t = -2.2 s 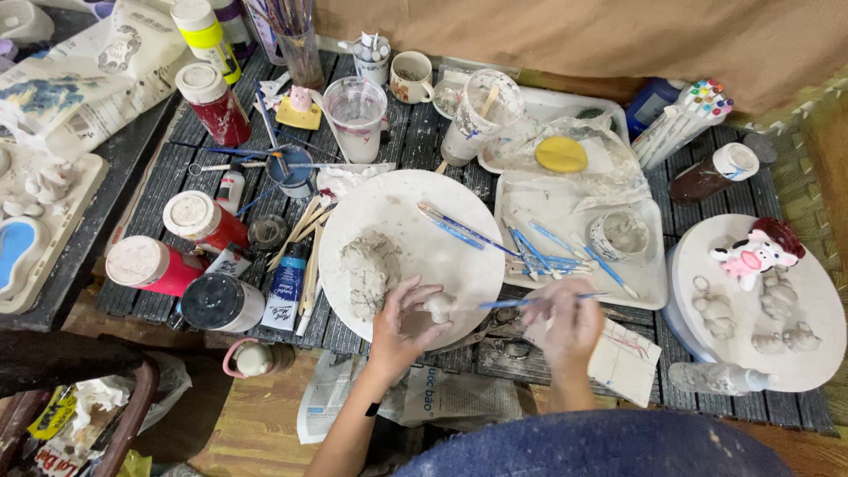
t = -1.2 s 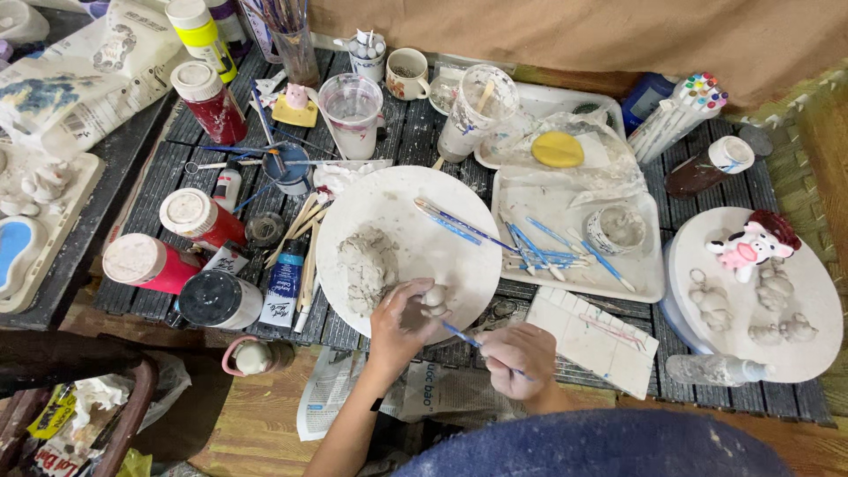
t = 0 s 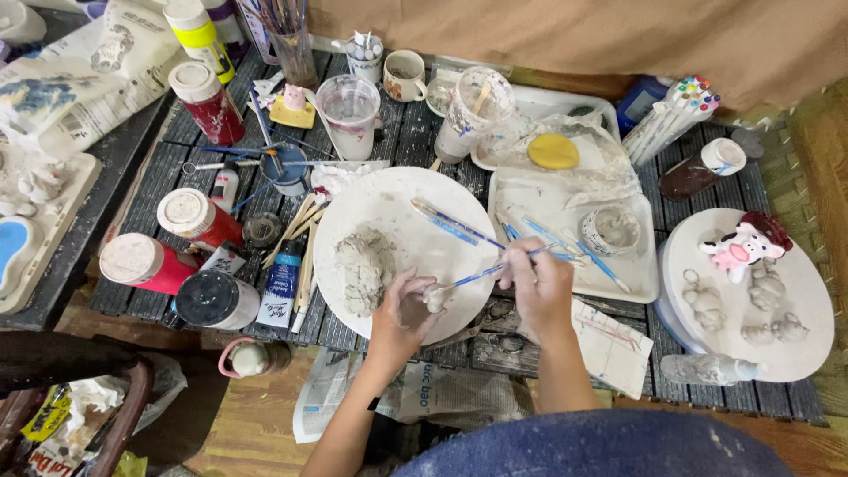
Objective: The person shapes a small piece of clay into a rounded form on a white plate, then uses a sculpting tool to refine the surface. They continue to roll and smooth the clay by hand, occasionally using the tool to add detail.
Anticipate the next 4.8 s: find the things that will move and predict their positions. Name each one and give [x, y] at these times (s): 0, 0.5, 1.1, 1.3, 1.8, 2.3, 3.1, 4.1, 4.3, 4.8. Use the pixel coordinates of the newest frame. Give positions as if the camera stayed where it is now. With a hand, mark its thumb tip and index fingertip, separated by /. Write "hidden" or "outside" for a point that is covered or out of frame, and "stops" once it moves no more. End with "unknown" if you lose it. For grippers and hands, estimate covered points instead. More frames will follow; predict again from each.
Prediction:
small rounded clay figure: [433, 297] [429, 298] [414, 294] [410, 292] [413, 297] [412, 295] [414, 298] [423, 297] stops
thin blue-handled brush: [488, 272] [514, 263] [493, 297] [486, 299] [478, 296] [487, 309] [488, 303] [480, 335] [488, 336] [465, 343]
left hand: [443, 313]/[414, 269] [443, 318]/[412, 270] [429, 312]/[401, 272] [424, 311]/[403, 275] [428, 319]/[401, 280] [418, 318]/[397, 271] [423, 324]/[397, 273] [435, 313]/[422, 282] [433, 313]/[427, 282] [435, 317]/[429, 286]
right hand: [517, 252]/[507, 259] [566, 235]/[552, 245] [524, 296]/[517, 294] [523, 293]/[515, 294] [510, 288]/[499, 293] [526, 310]/[519, 306] [523, 303]/[515, 300] [514, 360]/[511, 350] [523, 348]/[517, 339] [490, 361]/[486, 354]

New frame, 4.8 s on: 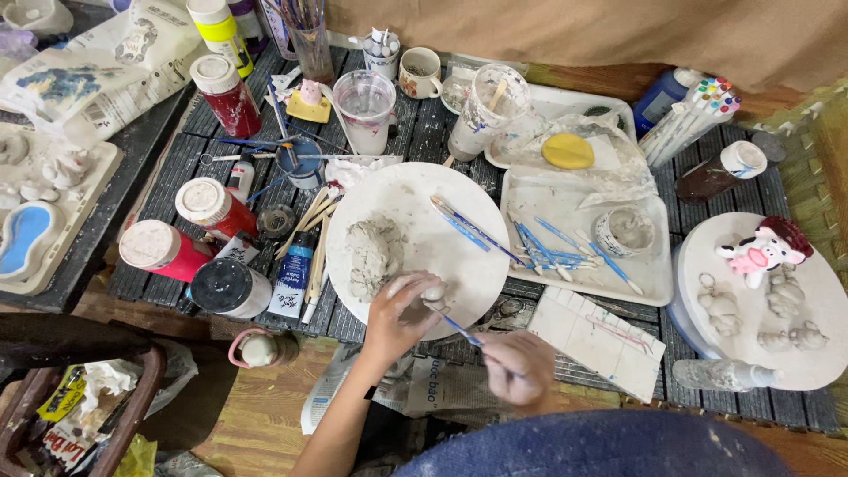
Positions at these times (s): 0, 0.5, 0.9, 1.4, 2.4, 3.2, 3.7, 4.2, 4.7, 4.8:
small rounded clay figure: [432, 291] [430, 292] [432, 293] [434, 295] [432, 295] [426, 293] [423, 291] [422, 291] [415, 295] [416, 295]
thin blue-handled brush: [470, 338] [489, 333] [497, 315] [504, 308] [496, 261] [504, 281] [506, 291] [511, 294] hidden hidden
left hand: [441, 311]/[436, 280] [441, 313]/[428, 267] [439, 309]/[424, 265] [441, 310]/[425, 267] [439, 310]/[424, 269] [440, 313]/[416, 268] [437, 309]/[421, 275] [434, 307]/[420, 274] [434, 304]/[410, 281] [430, 304]/[407, 281]
right hand: [495, 356]/[491, 350] [506, 332]/[501, 329] [514, 315]/[508, 313] [521, 308]/[510, 304] [521, 245]/[509, 251] [536, 268]/[522, 269] [534, 284]/[524, 284] [542, 286]/[532, 287] [427, 318]/[448, 296] [415, 317]/[434, 292]

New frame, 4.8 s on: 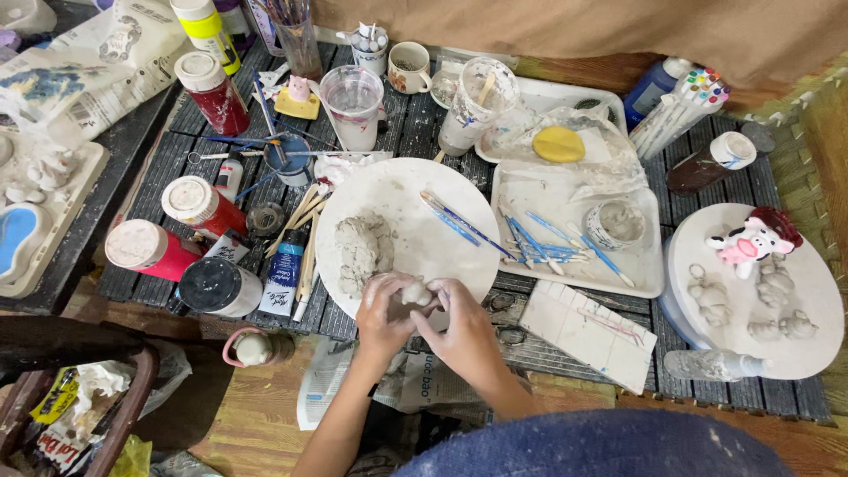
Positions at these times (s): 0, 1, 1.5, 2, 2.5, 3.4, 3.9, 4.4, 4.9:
thin blue-handled brush: hidden [462, 291] [470, 294] [469, 291] [465, 287] [468, 315] [482, 312] [609, 326] [668, 249]
left hand: [431, 301]/[407, 279] [428, 304]/[401, 282] [428, 303]/[411, 276] [428, 305]/[415, 277] [432, 307]/[421, 276] [430, 302]/[413, 273] [430, 301]/[401, 269] [438, 306]/[417, 272] [444, 309]/[425, 275]
right hand: [415, 314]/[434, 290] [421, 303]/[438, 281] [434, 306]/[455, 295] [434, 306]/[453, 290] [432, 304]/[453, 299] [437, 321]/[461, 318] [466, 304]/[485, 316] [697, 320]/[641, 320] [688, 258]/[679, 252]

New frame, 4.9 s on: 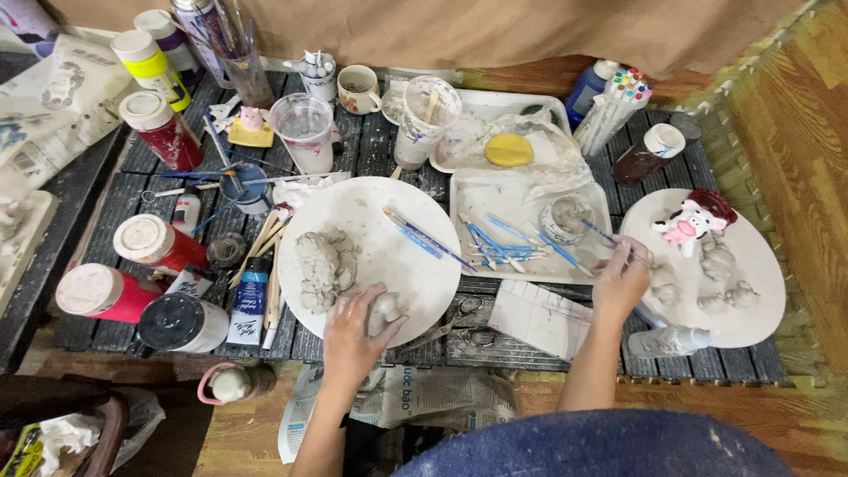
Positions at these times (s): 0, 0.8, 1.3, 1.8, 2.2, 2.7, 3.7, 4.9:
thin blue-handled brush: [607, 237] [581, 244] stops
tiny pinch of clay: hidden hidden hidden [392, 267] [428, 304] [434, 299] hidden hidden
left hand: [404, 319]/[381, 288] [365, 323]/[336, 296] [327, 288]/[310, 273] [327, 290]/[307, 267] [367, 326]/[354, 312] [374, 325]/[364, 309] [371, 270]/[424, 243] [349, 256]/[392, 213]
right hand: [624, 244]/[617, 239] [350, 284]/[340, 267] [334, 276]/[325, 265] [389, 268]/[402, 266] [428, 300]/[425, 292] [442, 299]/[437, 287] [415, 322]/[412, 318] [366, 333]/[363, 247]

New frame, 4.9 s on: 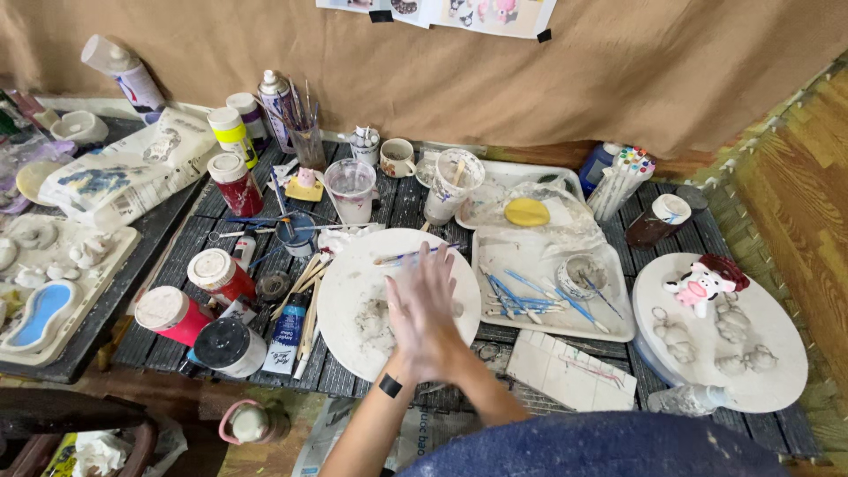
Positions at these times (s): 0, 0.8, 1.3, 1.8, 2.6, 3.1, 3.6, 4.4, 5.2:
tiny pinch of clay: hidden [440, 319] [467, 300] [453, 321] hidden hidden hidden [366, 335] [414, 333]
left hand: [387, 281]/[425, 249] [393, 277]/[424, 259] [422, 338]/[419, 316] [422, 344]/[418, 320] [346, 337]/[355, 331] [353, 332]/[357, 321] [362, 332]/[358, 318] [367, 337]/[358, 330] [394, 348]/[360, 322]
right hand: [400, 340]/[402, 269] [422, 315]/[429, 304] [473, 308]/[470, 294] [463, 319]/[453, 313] [372, 308]/[344, 290] [376, 309]/[359, 290] [373, 309]/[375, 302] [373, 343]/[371, 327] [417, 337]/[414, 323]

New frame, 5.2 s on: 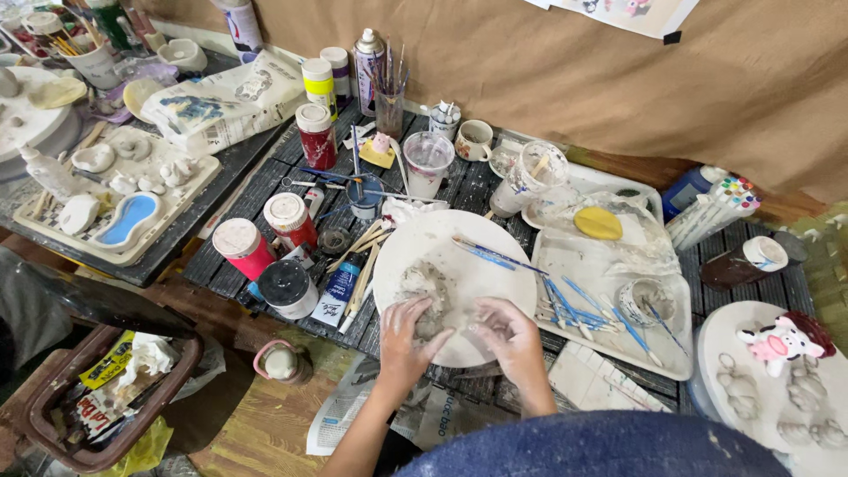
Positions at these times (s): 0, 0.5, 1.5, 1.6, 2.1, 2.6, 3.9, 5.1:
tiny pinch of clay: [472, 322] [515, 318] [528, 327] [522, 322] hidden hidden [519, 333] [494, 334]
left hand: [452, 332]/[427, 299] [465, 347]/[459, 332] [484, 372]/[477, 339] [491, 376]/[484, 344] [475, 287]/[512, 278] [460, 307]/[490, 257] [499, 331]/[485, 298] [489, 331]/[485, 302]
right hand: [475, 327]/[474, 313] [524, 322]/[522, 313] [543, 330]/[533, 320] [537, 332]/[531, 319] [507, 320]/[522, 274] [466, 307]/[475, 272] [514, 334]/[518, 323] [497, 342]/[500, 332]

